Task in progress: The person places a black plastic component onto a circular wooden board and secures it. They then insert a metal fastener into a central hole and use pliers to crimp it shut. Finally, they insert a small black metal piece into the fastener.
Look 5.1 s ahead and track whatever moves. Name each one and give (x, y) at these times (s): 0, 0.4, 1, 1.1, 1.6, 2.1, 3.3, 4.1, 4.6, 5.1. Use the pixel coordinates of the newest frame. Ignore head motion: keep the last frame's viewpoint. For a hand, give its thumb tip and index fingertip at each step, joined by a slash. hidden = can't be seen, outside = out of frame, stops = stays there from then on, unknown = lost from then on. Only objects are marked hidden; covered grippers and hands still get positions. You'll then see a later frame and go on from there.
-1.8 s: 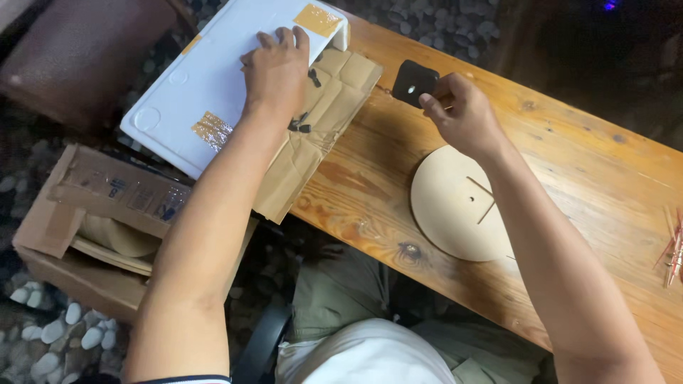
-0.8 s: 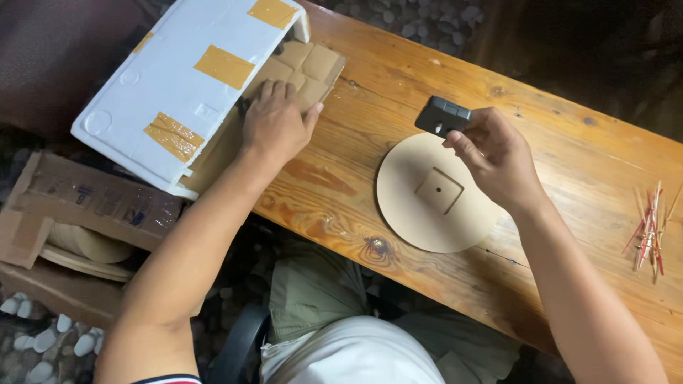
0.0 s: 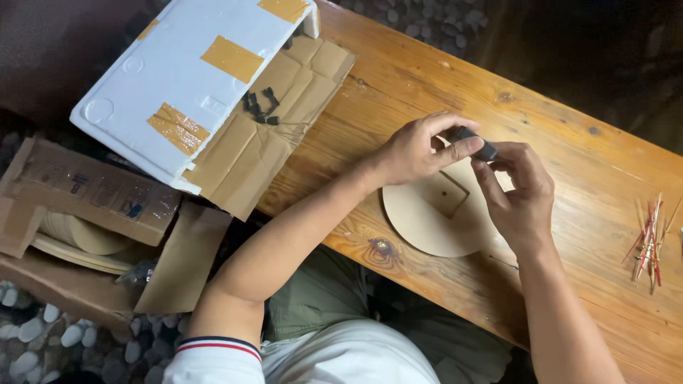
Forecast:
black square clock movement: (472, 143) (471, 157) (473, 162) (475, 163) (475, 160) (472, 163) (481, 165) (467, 169) (476, 164) (487, 165)
left hand: (477, 143)/(481, 126) (469, 172)/(482, 120) (470, 174)/(481, 147) (472, 172)/(482, 148) (469, 166)/(476, 144) (465, 155)/(473, 138) (442, 131)/(426, 138) (464, 170)/(471, 149) (461, 159)/(465, 150) (444, 137)/(434, 138)
right hand: (477, 160)/(488, 151) (470, 181)/(496, 142) (477, 182)/(489, 156) (476, 183)/(487, 157) (474, 180)/(477, 165) (491, 166)/(477, 153) (504, 164)/(494, 160) (484, 176)/(481, 160) (483, 178)/(485, 160) (503, 165)/(498, 151)

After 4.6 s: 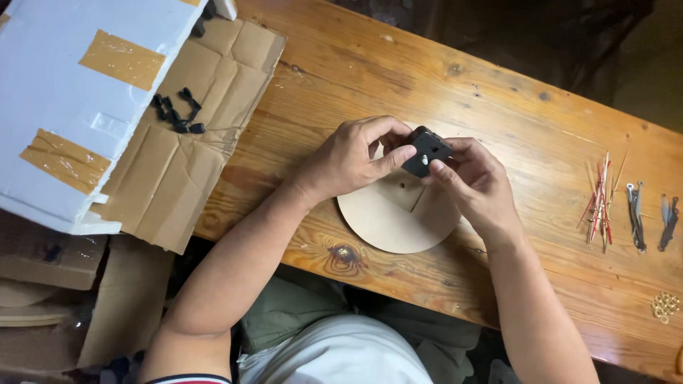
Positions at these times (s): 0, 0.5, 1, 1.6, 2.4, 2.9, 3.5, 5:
black square clock movement: (426, 151) (438, 150) (428, 155) (441, 146) (485, 123) (478, 126) (488, 121) (516, 122)
round wooden board: (400, 190) (400, 190) (400, 186) (407, 179) (416, 144) (416, 135) (416, 129) (416, 123)
left hand: (409, 151)/(413, 139) (389, 126)/(380, 128) (381, 142)/(365, 133) (385, 117)/(378, 108) (391, 109)/(394, 89) (381, 103)/(386, 84) (375, 102)/(383, 86) (362, 104)/(375, 97)
right hand: (435, 165)/(436, 144) (454, 149)/(448, 133) (441, 156)/(435, 144) (457, 148)/(451, 136) (498, 131)/(499, 118) (479, 141)/(493, 135) (472, 140)/(497, 147) (534, 130)/(540, 132)

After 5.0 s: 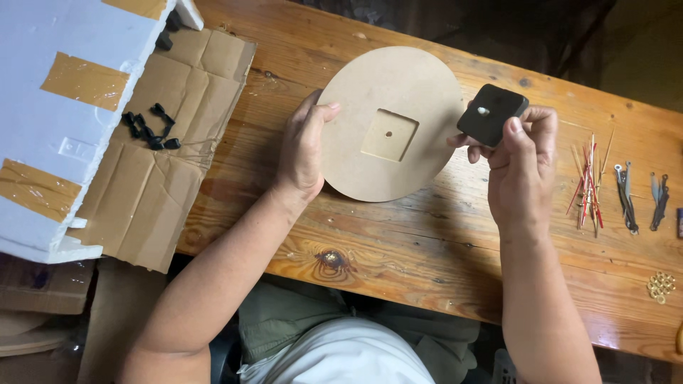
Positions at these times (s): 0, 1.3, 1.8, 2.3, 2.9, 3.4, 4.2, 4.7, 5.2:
black square clock movement: (492, 115) (413, 143) stops
round wooden board: (388, 125) (402, 129) (405, 129) (406, 132) (404, 132) (414, 126) (411, 129) (414, 128) (419, 127)
left hand: (334, 108)/(347, 100) (367, 119)/(368, 106) (378, 124)/(371, 107) (381, 125)/(374, 107) (380, 121)/(371, 106) (375, 123)/(364, 101) (392, 149)/(348, 82) (391, 152)/(348, 102) (395, 153)/(350, 108)
right hand: (510, 122)/(517, 124) (434, 137)/(424, 152) (425, 142)/(424, 163) (436, 144)/(446, 144) (398, 165)/(431, 128) (439, 145)/(513, 90) (430, 151)/(498, 89) (423, 157)/(499, 89) (426, 159)/(503, 102)

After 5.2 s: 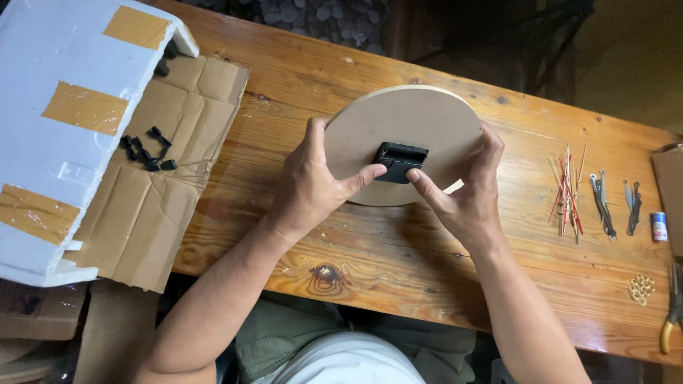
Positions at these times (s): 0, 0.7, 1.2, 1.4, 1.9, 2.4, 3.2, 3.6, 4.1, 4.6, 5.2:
black square clock movement: (399, 162) (396, 169) (396, 176) (396, 177) (397, 175) (398, 174) (400, 168) (397, 166) (397, 166) (403, 170) (404, 170)
round wooden board: (403, 145) (400, 151) (402, 157) (402, 158) (403, 157) (405, 155) (411, 150) (407, 150) (407, 149) (416, 155) (417, 155)
left hand: (382, 170)/(339, 129) (382, 158)/(346, 137) (382, 160)/(343, 149) (382, 161)/(341, 149) (390, 166)/(339, 133) (391, 165)/(337, 129) (400, 183)/(326, 107) (395, 180)/(325, 111) (395, 177)/(328, 112) (405, 180)/(340, 123) (400, 178)/(343, 137)
right hand: (412, 175)/(479, 121) (427, 164)/(478, 132) (426, 167)/(477, 143) (426, 167)/(477, 144) (423, 170)/(477, 148) (424, 167)/(477, 146) (429, 162)/(473, 147) (415, 173)/(471, 139) (430, 168)/(472, 144) (419, 174)/(475, 150) (414, 173)/(475, 150)

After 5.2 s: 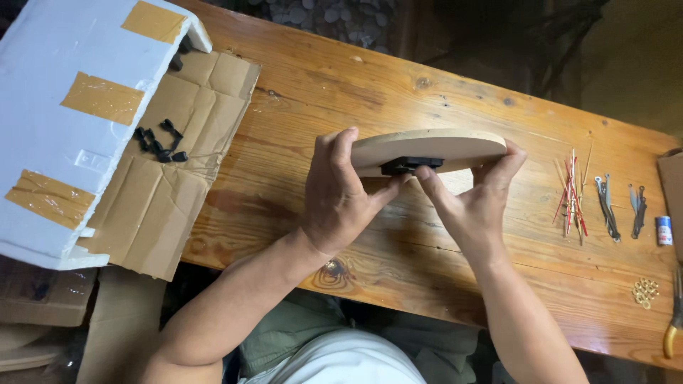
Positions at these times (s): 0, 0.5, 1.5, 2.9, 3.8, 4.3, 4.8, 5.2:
round wooden board: (426, 151) (420, 165) (413, 228) (425, 229) stops
left hand: (408, 173)/(354, 131) (397, 178)/(349, 153) (386, 242)/(351, 180) (395, 215)/(386, 202) (423, 271)/(428, 237) (428, 282)/(432, 240) (440, 284)/(435, 240) (439, 285)/(435, 241)
right hand: (422, 169)/(483, 147) (438, 173)/(473, 166) (456, 257)/(443, 250) (443, 293)/(435, 246) (438, 282)/(433, 240) (446, 268)/(438, 242) (520, 259)/(523, 258) (658, 321)/(661, 321)

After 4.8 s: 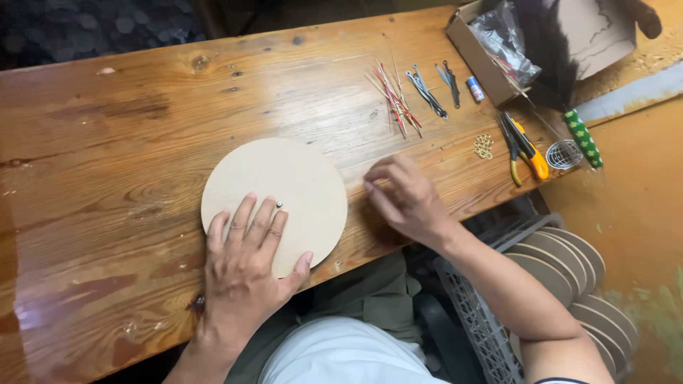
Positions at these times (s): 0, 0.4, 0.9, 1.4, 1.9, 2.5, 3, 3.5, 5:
small brass washer: hidden hidden (490, 156) (457, 151) (293, 199) (274, 205) (274, 205) (275, 204) (280, 203)
left hand: (310, 251)/(283, 214) (311, 252)/(286, 215) (312, 251)/(285, 214) (325, 273)/(278, 217) (324, 269)/(281, 212) (325, 270)/(279, 217) (325, 269)/(272, 210) (325, 270)/(275, 211) (331, 273)/(279, 214)
right hand: (366, 184)/(369, 182) (501, 165)/(505, 162) (492, 158)/(495, 158) (458, 152)/(465, 143) (300, 202)/(291, 194) (282, 209)/(274, 201) (285, 205)/(280, 198) (284, 207)/(281, 200) (491, 145)/(492, 142)

